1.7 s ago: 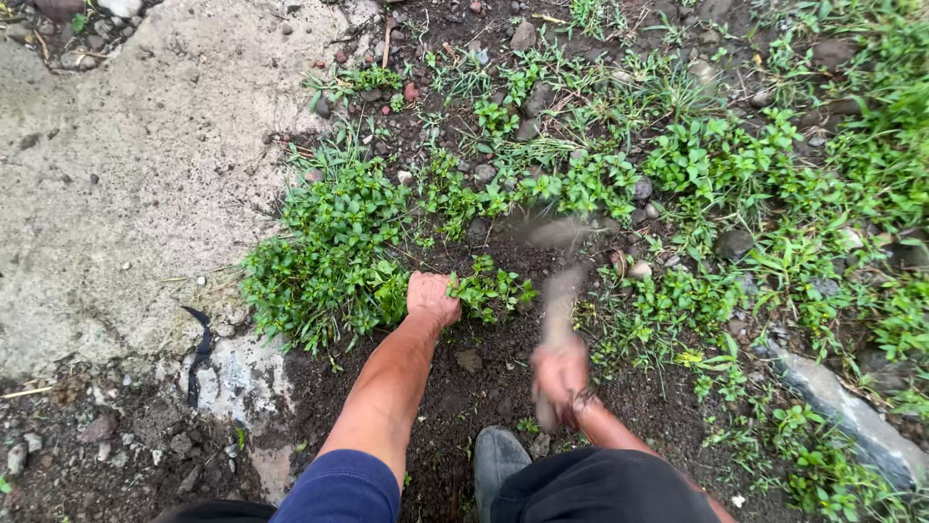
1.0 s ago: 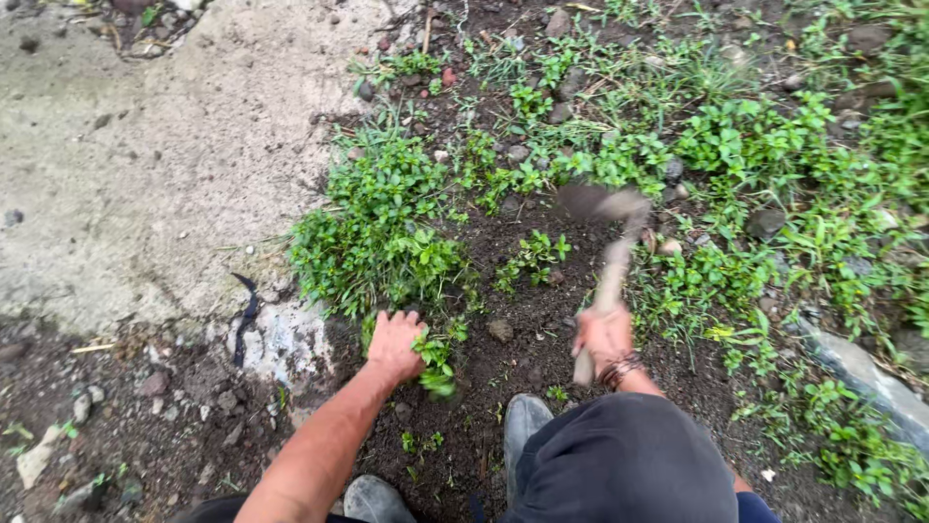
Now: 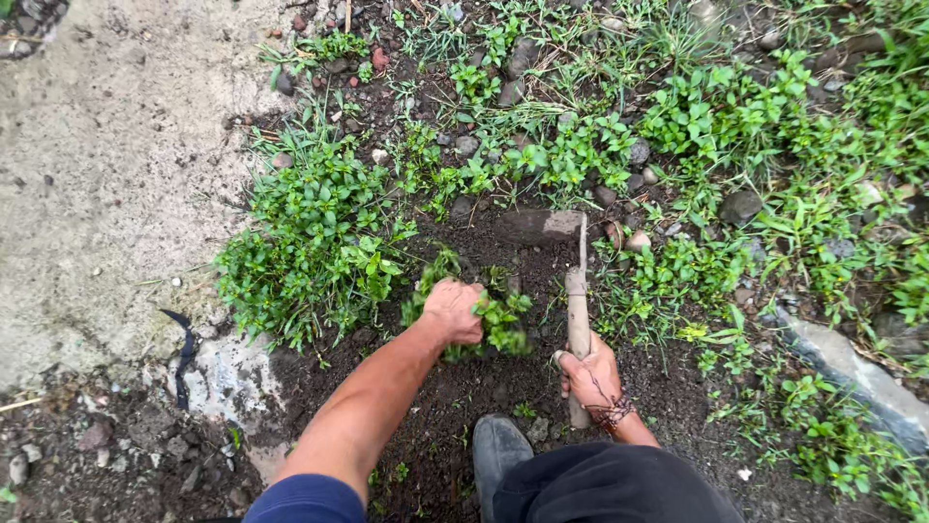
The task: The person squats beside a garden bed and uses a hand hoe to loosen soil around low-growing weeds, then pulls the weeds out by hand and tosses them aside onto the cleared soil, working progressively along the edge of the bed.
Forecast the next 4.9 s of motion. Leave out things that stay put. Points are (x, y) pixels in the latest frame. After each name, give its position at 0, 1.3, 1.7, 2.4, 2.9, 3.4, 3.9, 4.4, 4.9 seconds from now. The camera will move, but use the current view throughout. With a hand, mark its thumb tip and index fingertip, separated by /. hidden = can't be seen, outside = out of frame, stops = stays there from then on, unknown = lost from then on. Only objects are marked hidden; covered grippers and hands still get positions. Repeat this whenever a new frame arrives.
hand hoe with wooden handle: (576, 283) (610, 286) (677, 290) (668, 287) (668, 287) (668, 287) (637, 281) (610, 280) (556, 261)
small bunch of leafy weeds: (482, 308) (484, 329) (396, 304) (444, 374) (460, 369) (454, 332) (451, 346) (450, 340) (388, 338)
left hand: (467, 326)/(472, 308) (472, 334)/(487, 285) (389, 316)/(385, 310) (447, 370)/(451, 358) (457, 376)/(486, 323) (458, 328)/(448, 308) (448, 344)/(448, 327) (446, 339)/(445, 329) (390, 347)/(382, 329)
right hand: (557, 352)/(566, 348) (586, 349)/(596, 344) (605, 303)/(641, 292) (562, 334)/(561, 325) (461, 292)/(450, 261) (634, 341)/(686, 323) (597, 351)/(613, 341) (562, 349)/(567, 354) (521, 345)/(533, 333)

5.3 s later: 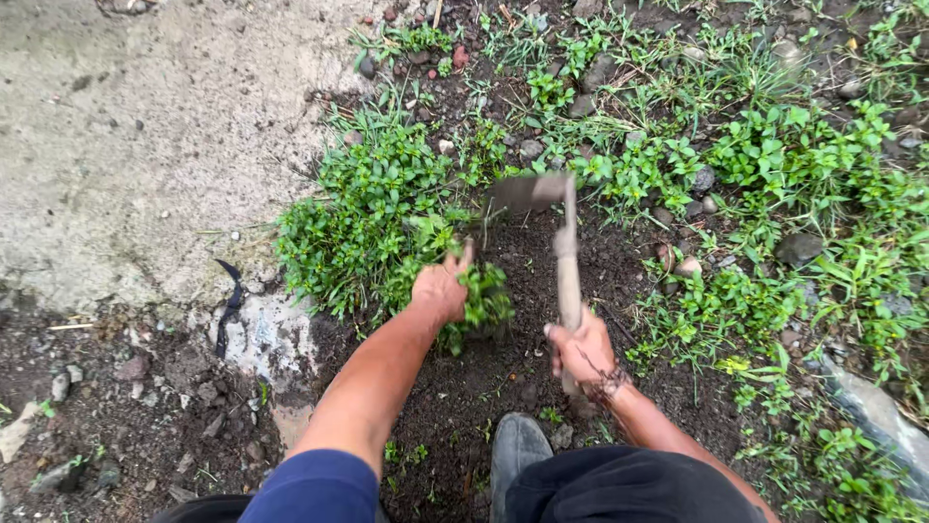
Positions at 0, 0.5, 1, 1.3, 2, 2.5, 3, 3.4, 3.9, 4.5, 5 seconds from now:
hand hoe with wooden handle: (566, 247) (561, 256) (607, 279) (540, 296) (608, 292) (622, 289) (626, 258) (577, 299) (581, 301) (577, 300) (583, 294)
small bunch of leafy weeds: (464, 298) (453, 308) (410, 351) (430, 333) (473, 286) (454, 319) (387, 290) (447, 373) (414, 263) (457, 307) (249, 343)
left hand: (451, 308)/(460, 256) (444, 310)/(446, 301) (407, 356)/(405, 341) (414, 346)/(432, 313) (475, 296)/(465, 296) (467, 291)/(456, 297) (398, 294)/(388, 299) (452, 392)/(462, 367) (421, 264)/(418, 253) (460, 317)/(454, 312) (268, 361)/(278, 356)
right hand: (549, 327)/(560, 323) (540, 344)/(549, 338) (574, 361)/(583, 356) (538, 375)/(543, 367) (572, 366)/(582, 366) (574, 366)/(582, 359) (589, 337)/(601, 332) (556, 374)/(566, 374) (560, 375)/(569, 372) (558, 374)/(568, 370) (564, 367)/(574, 359)

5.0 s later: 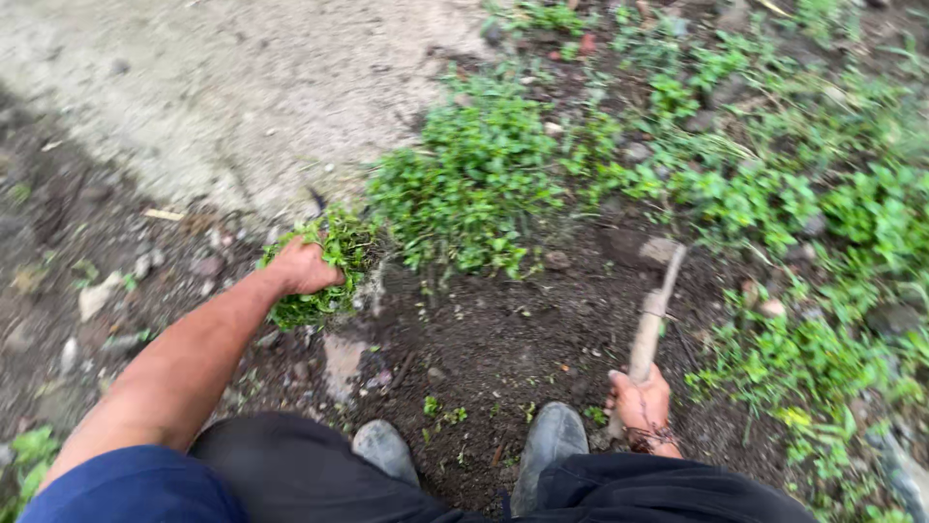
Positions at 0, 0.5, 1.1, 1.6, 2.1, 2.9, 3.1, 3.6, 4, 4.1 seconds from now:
hand hoe with wooden handle: (655, 305) (657, 252) (683, 281) (625, 156) (607, 144) (594, 105) (549, 138) (542, 149) (539, 166) (539, 192)
small bunch of leafy weeds: (319, 269) (229, 491) hidden hidden hidden hidden hidden hidden hidden hidden
left hand: (333, 290)/(341, 289) (242, 485)/(229, 468) (75, 506)/(39, 519) (265, 283)/(238, 254) (307, 304)/(284, 273) (304, 385)/(285, 355) (323, 374)/(306, 345) (347, 374)/(333, 348) (360, 378)/(351, 351) (366, 378)/(358, 352)
right hand: (613, 372)/(624, 366) (598, 328)/(612, 330) (644, 341)/(662, 344) (579, 226)/(597, 228) (564, 203)/(577, 204) (551, 166)/(554, 166) (537, 188)/(540, 184) (530, 214)/(533, 207) (531, 224)/(532, 222) (531, 256)/(539, 250)

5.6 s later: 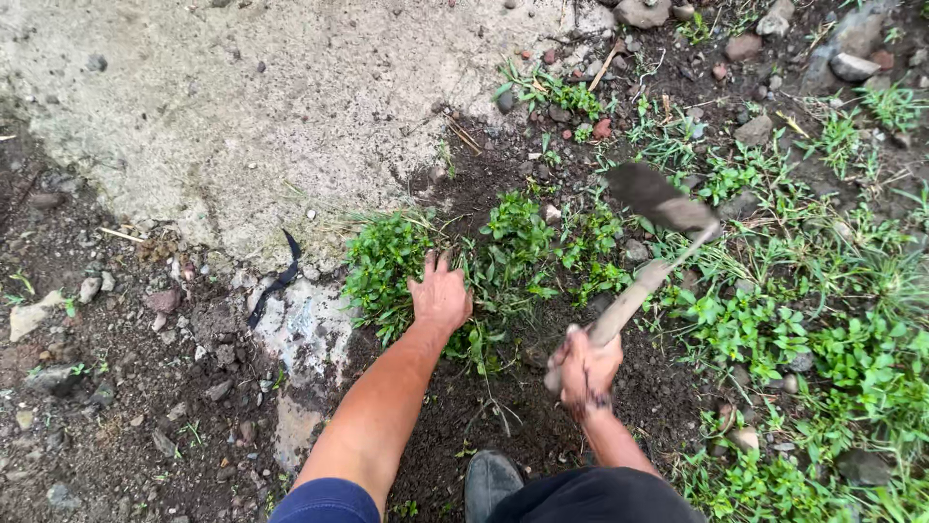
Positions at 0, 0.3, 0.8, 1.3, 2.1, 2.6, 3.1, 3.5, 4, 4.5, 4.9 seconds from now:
hand hoe with wooden handle: (653, 275) (572, 271) (548, 291) (663, 281) (602, 258) (538, 324) (588, 245) (720, 219) (682, 190) (611, 205) (507, 270)
large clump of leafy weeds: (447, 276) (445, 277) (436, 276) (444, 275) (427, 276) (433, 287) (437, 299) (433, 299) (437, 296) (435, 297) (425, 294)
left hand: (468, 294)/(459, 279) (456, 294)/(462, 251) (500, 264)/(531, 221) (476, 261)/(473, 259) (440, 281)/(435, 272) (455, 287)/(455, 219) (442, 266)/(435, 263) (447, 270)/(441, 264) (444, 274)/(436, 266) (434, 277)/(429, 274) (425, 286)/(422, 275)
right hand: (567, 330)/(568, 338) (539, 334)/(547, 333) (517, 361)/(530, 354) (569, 330)/(575, 331) (553, 336)/(563, 330) (525, 398)/(535, 381) (544, 315)/(558, 305) (587, 288)/(597, 286) (581, 281)/(593, 281) (551, 297)/(561, 293) (508, 342)/(516, 330)

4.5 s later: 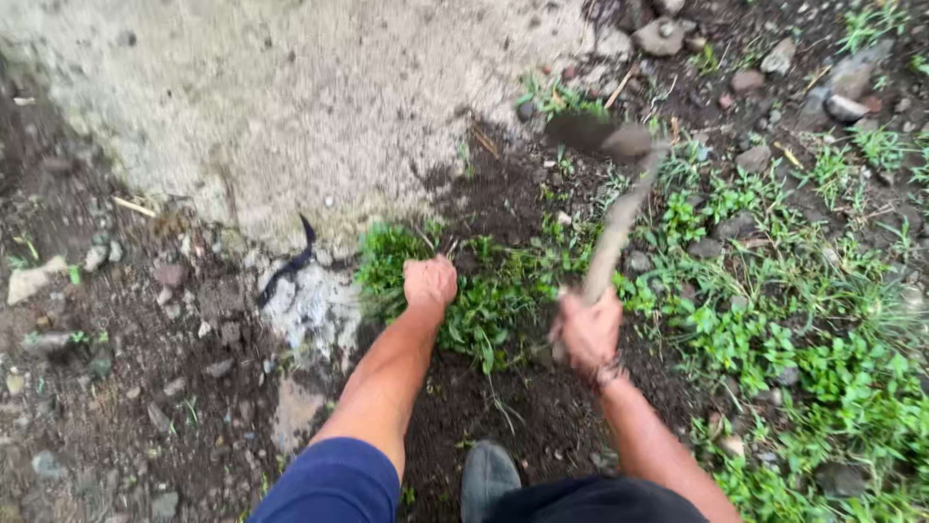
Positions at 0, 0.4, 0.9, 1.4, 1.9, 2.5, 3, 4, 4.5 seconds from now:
hand hoe with wooden handle: (623, 214) (517, 269) (507, 334) (549, 326) (636, 306) (622, 241) (543, 268) (525, 279) (567, 266)
left hand: (442, 273)/(436, 270) (432, 281)/(429, 270) (420, 288)/(417, 291) (450, 318)/(431, 262) (486, 318)/(480, 301) (485, 321)/(475, 311) (491, 323)/(516, 284) (455, 331)/(453, 328) (493, 296)/(468, 256)
right hand: (559, 297)/(568, 294) (513, 339)/(521, 328) (509, 409)/(511, 391) (532, 397)/(538, 391) (582, 373)/(596, 371) (573, 317)/(588, 310) (552, 348)/(561, 333) (531, 360)/(543, 348) (549, 350)/(561, 336)

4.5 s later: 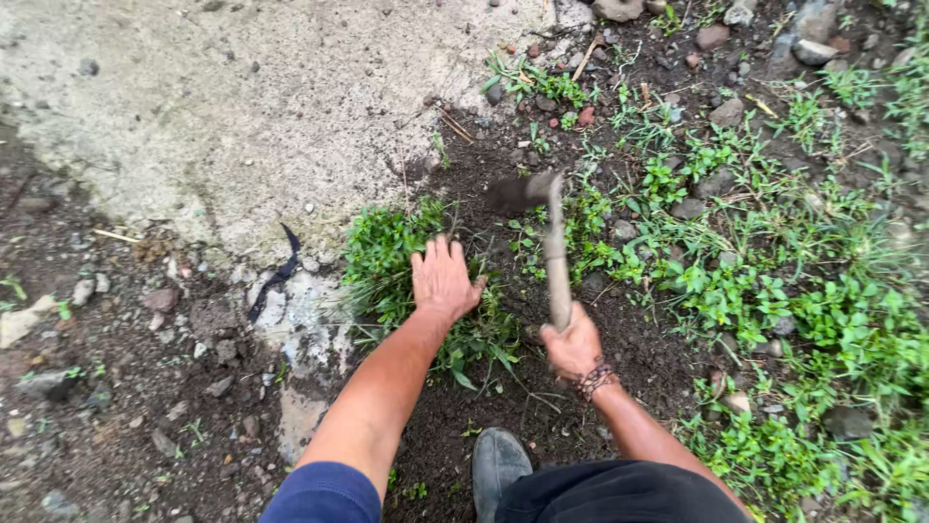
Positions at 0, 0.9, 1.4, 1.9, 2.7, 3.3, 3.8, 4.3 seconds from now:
hand hoe with wooden handle: (553, 244) (566, 291) (557, 294) (586, 277) (512, 255) (541, 220) (618, 204) (558, 210)
large clump of leafy weeds: (424, 291) (425, 300) (426, 299) (430, 297) (432, 323) (433, 316) stops
left hand: (483, 283)/(453, 246) (462, 288)/(463, 288) (430, 300)/(432, 295) (460, 262)/(471, 234) (409, 269)/(405, 257) (412, 271)/(409, 256) (411, 269)/(408, 269) (396, 287)/(396, 287)
right hand: (544, 330)/(555, 315) (561, 369)/(570, 356) (554, 371)/(563, 357) (560, 356)/(573, 352) (519, 327)/(523, 314) (517, 308)/(526, 300) (544, 289)/(549, 285) (521, 307)/(527, 299)

